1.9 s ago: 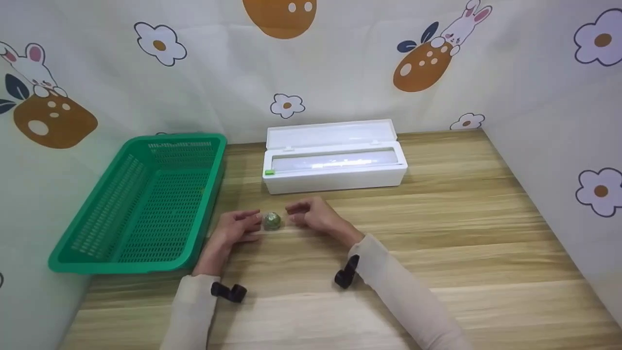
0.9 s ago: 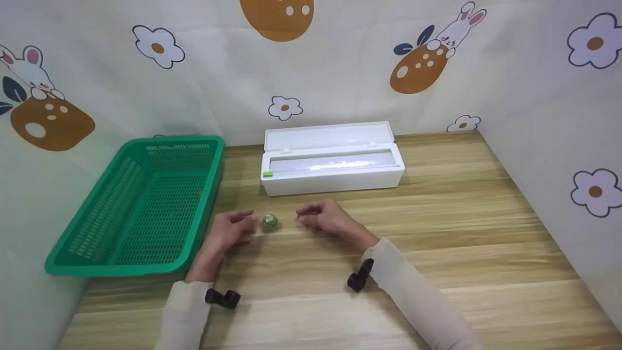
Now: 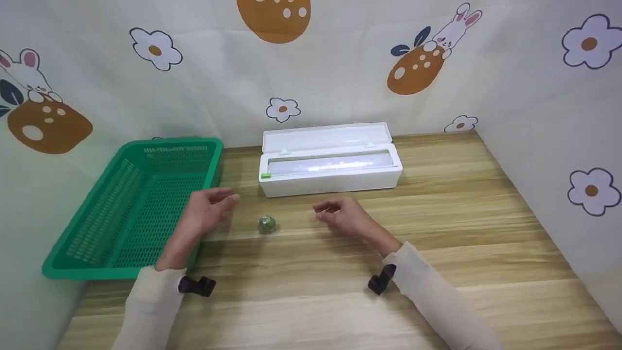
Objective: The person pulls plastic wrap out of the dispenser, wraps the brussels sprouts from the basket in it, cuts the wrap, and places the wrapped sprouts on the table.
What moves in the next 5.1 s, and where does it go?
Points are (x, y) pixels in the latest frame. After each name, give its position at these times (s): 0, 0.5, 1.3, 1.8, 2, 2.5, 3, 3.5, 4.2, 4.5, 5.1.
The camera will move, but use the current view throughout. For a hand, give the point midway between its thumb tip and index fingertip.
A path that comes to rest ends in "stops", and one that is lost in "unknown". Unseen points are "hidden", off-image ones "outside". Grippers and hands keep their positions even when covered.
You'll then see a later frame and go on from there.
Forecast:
left hand: (231, 196) (238, 178) (273, 166) (286, 167) (285, 169) (283, 172) (283, 172) (283, 172) (285, 176) (285, 176) (280, 169)
right hand: (312, 215) (330, 192) (365, 158) (372, 158) (372, 160) (374, 164) (374, 164) (376, 164) (375, 168) (376, 167) (374, 160)

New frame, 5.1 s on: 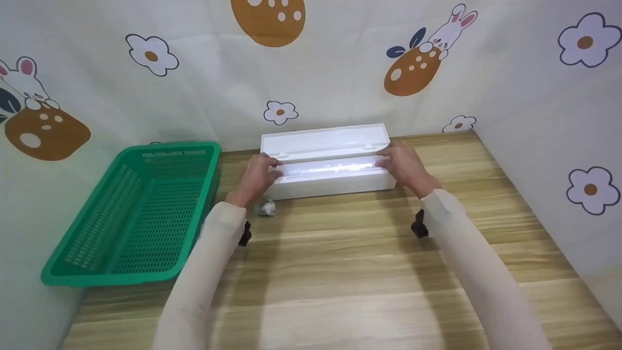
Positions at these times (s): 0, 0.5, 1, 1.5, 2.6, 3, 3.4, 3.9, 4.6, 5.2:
left hand: (278, 172) (279, 174) (274, 174) (267, 174) (265, 172) (265, 170) (266, 174) (269, 174) (271, 172) (276, 173)
right hand: (373, 161) (372, 165) (372, 163) (374, 163) (378, 161) (380, 163) (378, 163) (374, 163) (378, 155) (382, 148)

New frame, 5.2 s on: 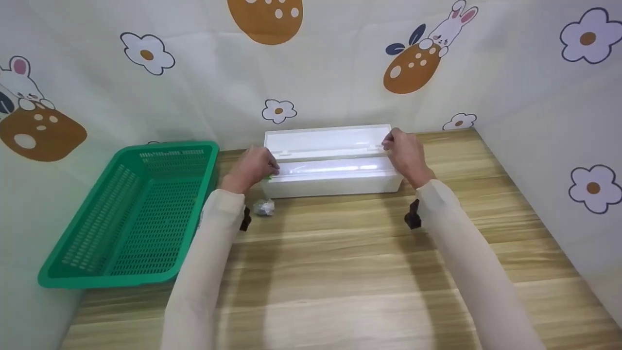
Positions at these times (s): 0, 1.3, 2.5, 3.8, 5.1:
clear plastic wrap sheet: (331, 162) (333, 160) (333, 159) (333, 157) (329, 144)
left hand: (274, 173) (276, 169) (273, 163) (276, 153) (269, 137)
right hand: (382, 146) (382, 150) (382, 151) (384, 148) (386, 126)

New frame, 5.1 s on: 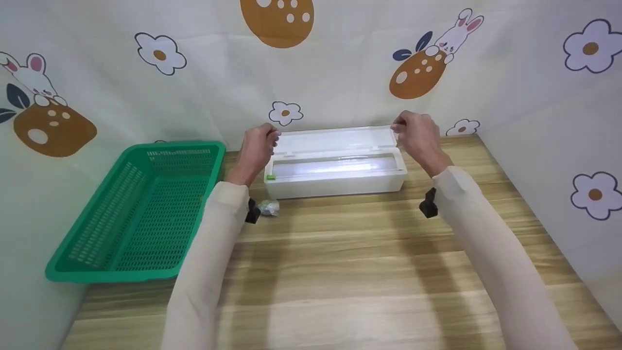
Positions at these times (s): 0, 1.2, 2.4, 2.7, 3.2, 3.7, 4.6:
clear plastic wrap sheet: (335, 147) (337, 131) (337, 114) (337, 113) (338, 125) (340, 142) (341, 175)
left hand: (276, 138) (271, 112) (261, 73) (260, 72) (258, 93) (259, 135) (263, 206)
right hand: (391, 130) (402, 102) (412, 61) (415, 59) (420, 73) (428, 106) (431, 165)

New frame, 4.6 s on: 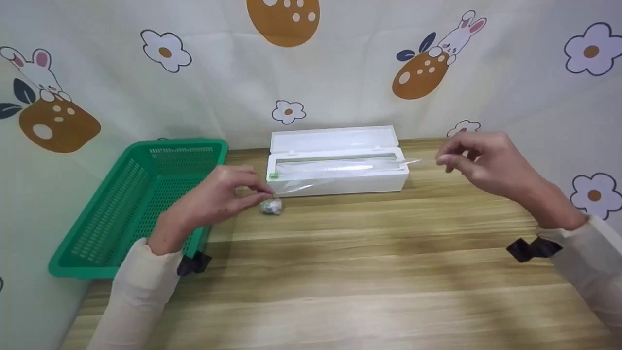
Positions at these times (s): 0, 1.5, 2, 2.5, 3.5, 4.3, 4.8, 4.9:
clear plastic wrap sheet: (345, 173) (344, 219) stops
left hand: (267, 203) (288, 275) (285, 277) (285, 280) (231, 196) (190, 165) (183, 174) (187, 179)
right hand: (434, 164) (411, 264) (405, 269) (402, 262) (404, 266) stops

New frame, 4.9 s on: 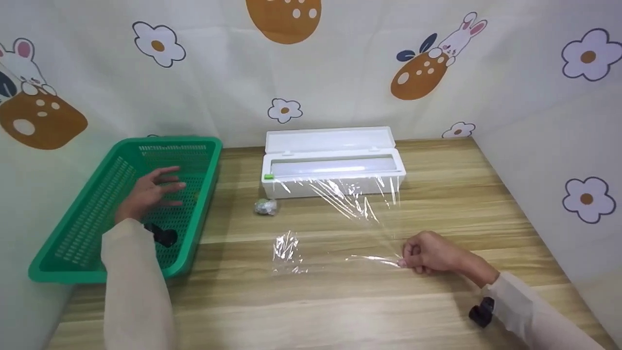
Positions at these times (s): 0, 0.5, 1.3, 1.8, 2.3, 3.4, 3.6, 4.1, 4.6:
unwrapped green brussels sprout: hidden hidden (197, 181) (185, 155) (199, 133) (281, 154) (295, 168) (326, 208) (343, 231)
left hand: (178, 178) (195, 190) (189, 181) (177, 158) (193, 135) (275, 158) (288, 170) (320, 210) (336, 233)

